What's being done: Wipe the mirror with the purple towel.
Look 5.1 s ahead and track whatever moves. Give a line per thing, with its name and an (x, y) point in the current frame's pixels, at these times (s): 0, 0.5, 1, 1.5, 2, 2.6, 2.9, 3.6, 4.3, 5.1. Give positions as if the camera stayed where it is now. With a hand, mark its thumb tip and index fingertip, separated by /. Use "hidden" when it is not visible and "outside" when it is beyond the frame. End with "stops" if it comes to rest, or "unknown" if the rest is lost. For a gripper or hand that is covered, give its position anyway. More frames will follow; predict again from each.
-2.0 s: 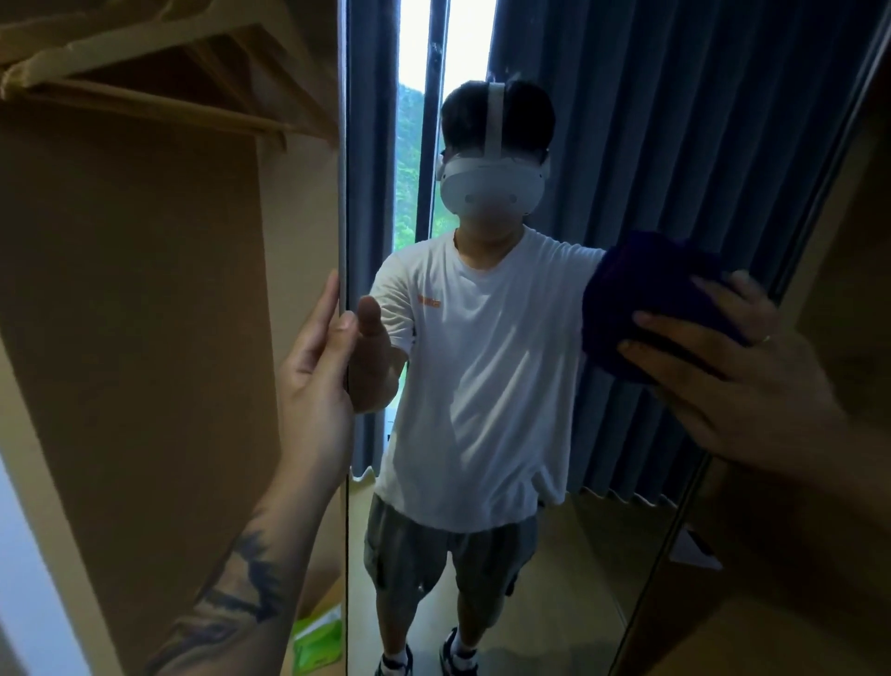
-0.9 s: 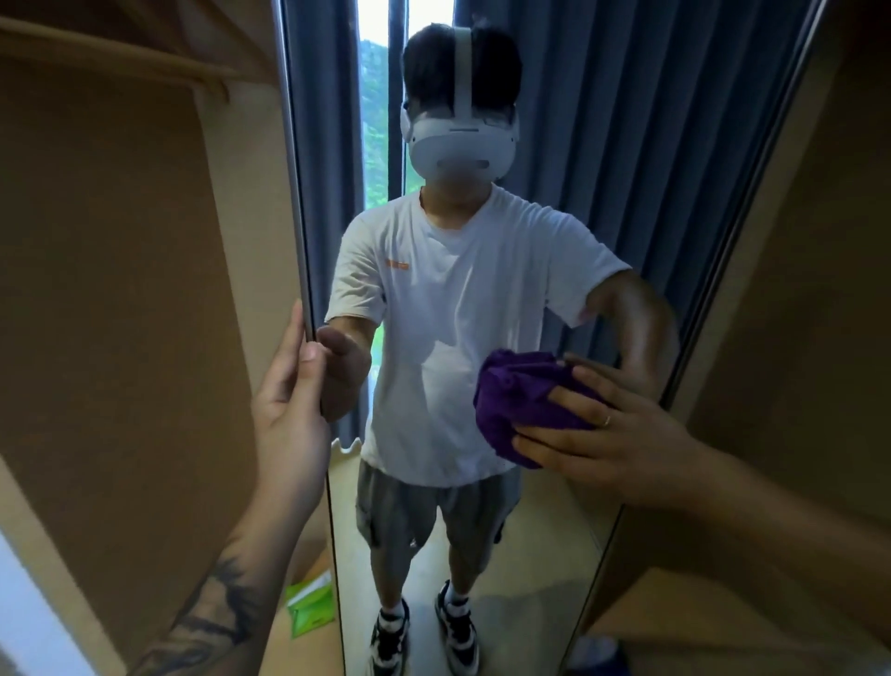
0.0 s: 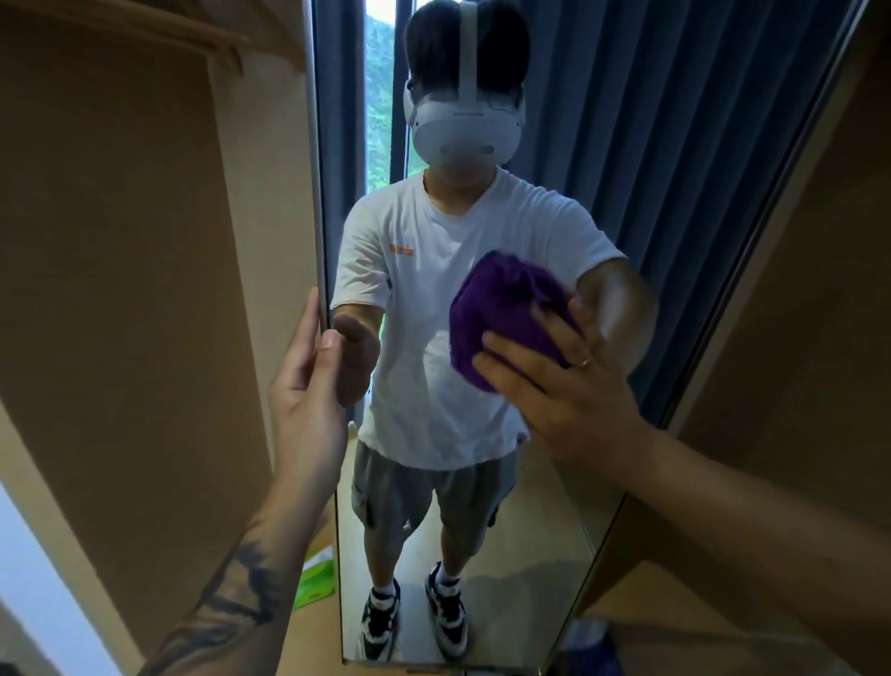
purple towel: (508, 318) (452, 363) (434, 306) (419, 321) (381, 367) (390, 395) (415, 369) (390, 391) (478, 423) (581, 410)
left hand: (334, 338)/(314, 292) (331, 336)/(315, 291) (333, 333)/(316, 291) (326, 331)/(319, 287) (313, 329)/(322, 288) (312, 332)/(319, 288) (321, 357)/(322, 313) (318, 383)/(326, 346) (321, 396)/(322, 359) (325, 402)/(317, 366)
right hand: (499, 376)/(483, 343) (479, 402)/(443, 386) (462, 343)/(424, 326) (424, 380)/(398, 349) (412, 407)/(375, 388) (408, 442)/(383, 419) (418, 428)/(395, 397) (414, 435)/(386, 409) (501, 457)/(469, 438) (600, 454)/(565, 431)

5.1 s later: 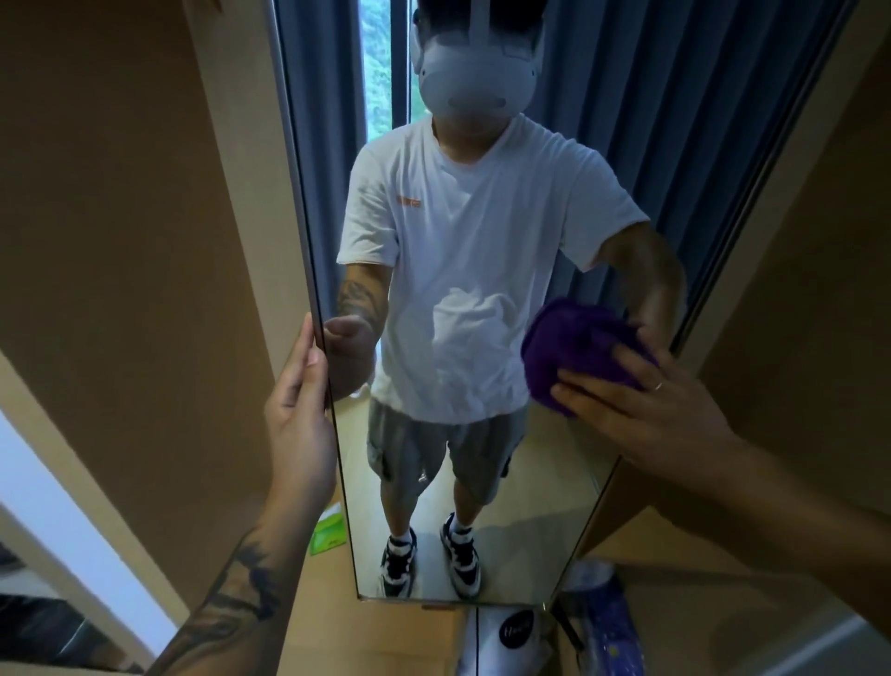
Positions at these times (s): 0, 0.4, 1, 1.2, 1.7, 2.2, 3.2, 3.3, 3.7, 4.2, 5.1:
purple towel: (582, 355) (567, 343) (546, 425) (563, 355) (501, 422) (519, 404) (469, 434) (504, 415) (464, 397) (431, 414) (370, 463)
left hand: (316, 351)/(306, 315) (318, 351)/(304, 315) (319, 362)/(307, 329) (319, 364)/(303, 332) (332, 393)/(310, 358) (331, 407)/(315, 379) (331, 402)/(322, 371) (332, 401)/(326, 371) (336, 417)/(330, 389) (337, 424)/(328, 395) (312, 444)/(351, 427)
right hand: (601, 400)/(564, 376) (578, 396)/(546, 363) (570, 462)/(536, 446) (573, 399)/(547, 375) (516, 464)/(483, 443) (527, 442)/(501, 424) (487, 463)/(462, 430) (508, 443)/(492, 397) (477, 435)/(450, 370) (448, 452)/(406, 399) (402, 498)/(364, 467)

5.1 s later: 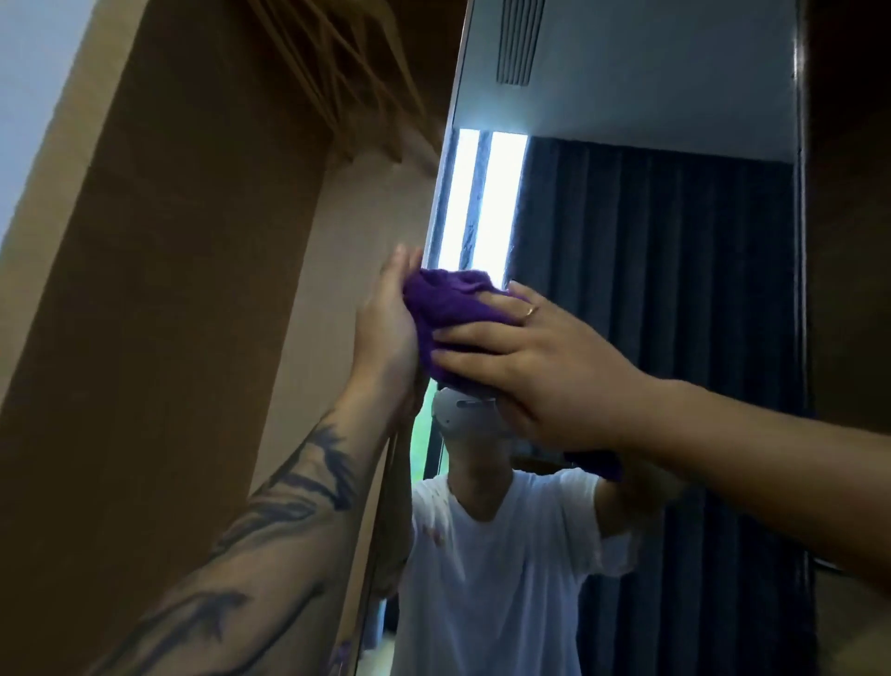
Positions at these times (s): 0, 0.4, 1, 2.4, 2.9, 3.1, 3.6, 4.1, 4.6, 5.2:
purple towel: (459, 323) (448, 330) (557, 295) (532, 293) (506, 403) (549, 366) (574, 400) (574, 449) (645, 384) (658, 458)
left hand: (406, 249)/(448, 262) (389, 246)/(438, 260) (408, 303)/(426, 289) (397, 332)/(426, 321) (401, 336)/(421, 323) (404, 334)/(423, 320) (405, 331)/(411, 317) (410, 337)/(411, 314) stops
right hand: (498, 388)/(439, 363) (486, 398)/(430, 370) (568, 373)/(523, 321) (554, 350)/(508, 311) (548, 479)/(491, 443) (595, 427)/(538, 394) (586, 473)/(544, 429) (624, 503)/(574, 477) (667, 442)/(632, 407) (697, 520)/(648, 472)

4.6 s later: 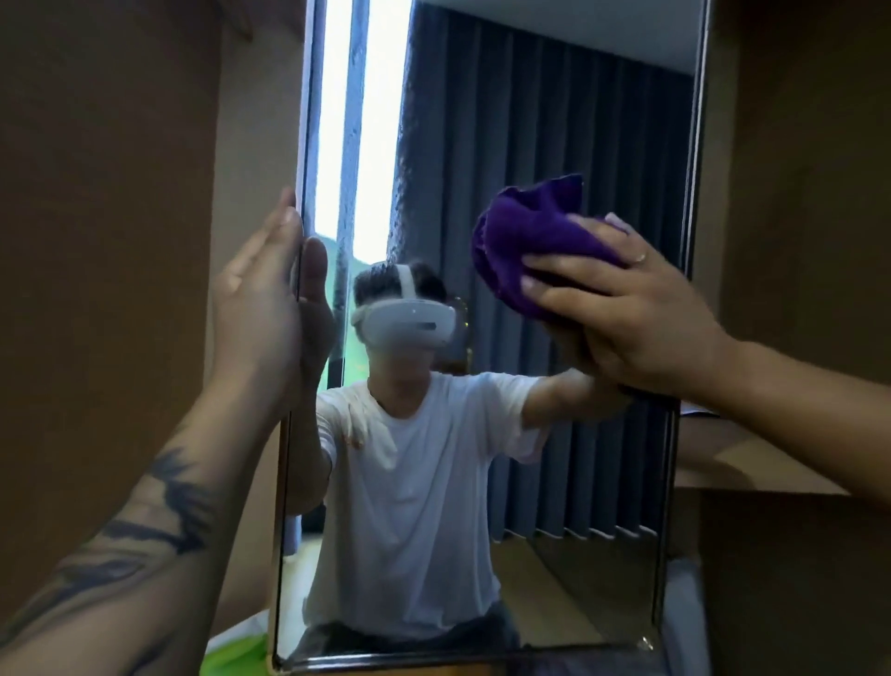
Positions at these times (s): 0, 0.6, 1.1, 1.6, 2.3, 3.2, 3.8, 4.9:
purple towel: (540, 251) (552, 320) (594, 253) (572, 347) (593, 250) (458, 396) (461, 300) (348, 375)
left hand: (293, 222)/(296, 200) (294, 219)/(298, 198) (294, 222)/(297, 197) (295, 220)/(298, 197) (302, 233)/(299, 206) (300, 306)/(299, 276) (269, 308)/(297, 279) (249, 319)/(303, 290)
right hand: (559, 304)/(530, 275) (582, 369)/(545, 335) (600, 316)/(570, 265) (593, 413)/(559, 367) (593, 319)/(563, 267) (504, 442)/(455, 425) (478, 361)/(449, 315) (386, 425)/(351, 393)

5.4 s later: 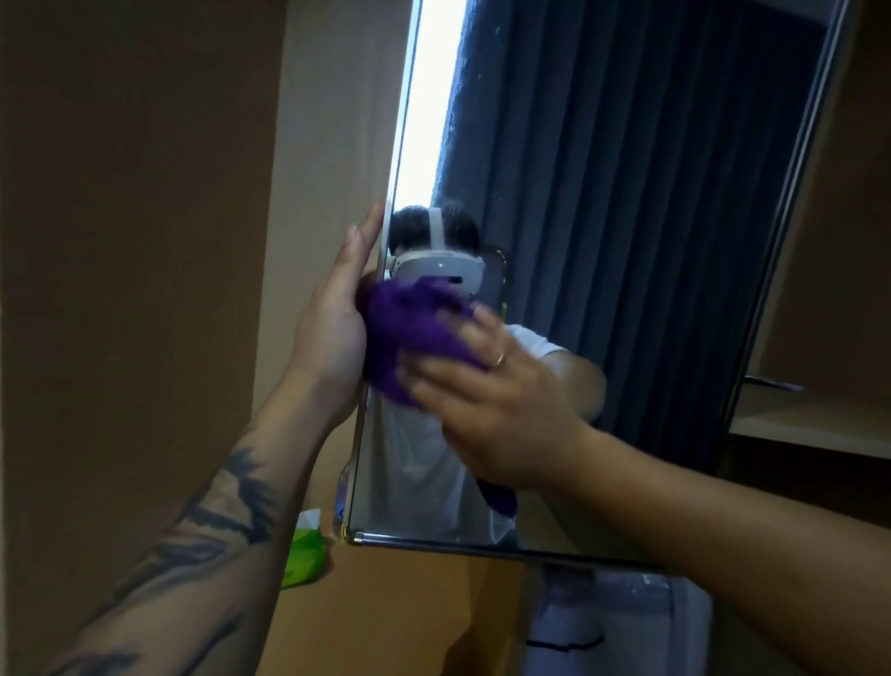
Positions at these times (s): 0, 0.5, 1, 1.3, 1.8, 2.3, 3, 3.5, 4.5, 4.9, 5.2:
purple towel: (422, 343) (418, 336) (446, 262) (443, 316) (512, 258) (544, 342) (601, 365) (657, 294) (647, 366) (652, 341) (678, 256)
left hand: (350, 229)/(391, 206) (351, 250)/(393, 229) (354, 246)/(390, 221) (351, 245)/(384, 220) (369, 254)/(389, 225) (398, 280)/(386, 228) (406, 283)/(383, 226) (401, 283)/(379, 225) (401, 283)/(382, 228) (405, 281)/(385, 225) (407, 275)/(384, 222)
right hand: (436, 398)/(408, 367) (453, 375)/(419, 355) (471, 317)/(444, 286) (486, 351)/(451, 335) (518, 327)/(494, 286) (561, 395)/(530, 366) (627, 411)/(591, 385) (685, 347)/(650, 302) (683, 416)/(641, 380) (669, 398)/(638, 351) (643, 308)/(644, 243)

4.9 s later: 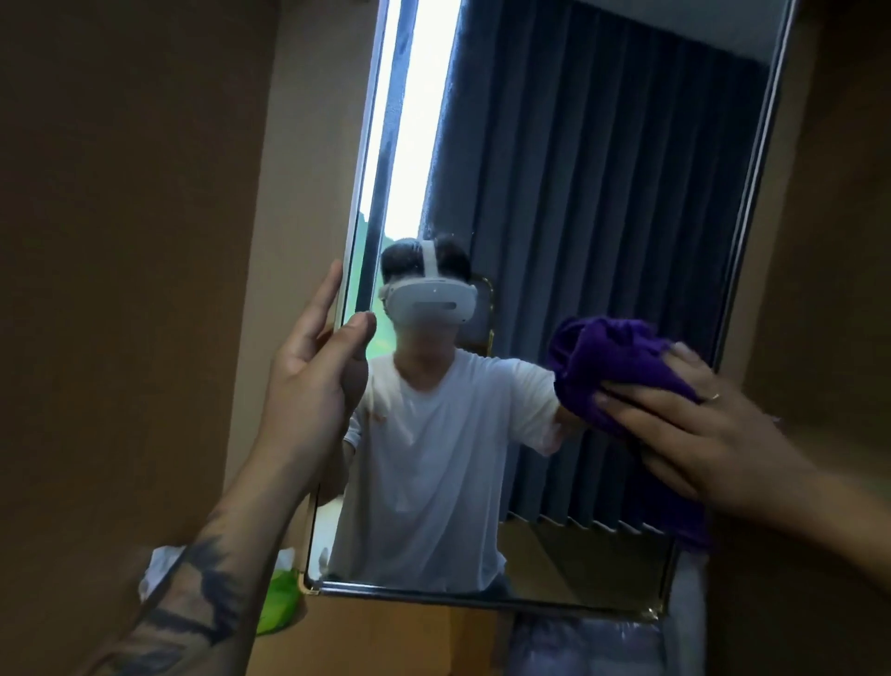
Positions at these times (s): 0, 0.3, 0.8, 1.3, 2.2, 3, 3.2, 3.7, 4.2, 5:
purple towel: (615, 376) (635, 294) (661, 274) (421, 312) (541, 256) (413, 374) (369, 476) (402, 375) (438, 483) (509, 492)
left hand: (363, 319)/(345, 263) (364, 313)/(342, 261) (350, 308)/(340, 258) (318, 300)/(349, 273) (321, 305)/(340, 272) (333, 342)/(344, 303) (323, 353)/(342, 319) (316, 363)/(344, 337) (323, 370)/(337, 334) (337, 384)/(329, 343)
right hand: (634, 435)/(602, 386) (604, 344)/(603, 280) (621, 310)/(638, 257) (427, 379)/(415, 316) (533, 329)/(524, 263) (420, 438)/(391, 407) (405, 502)/(374, 494) (422, 432)/(391, 415) (470, 515)/(439, 517) (551, 521)/(515, 523)

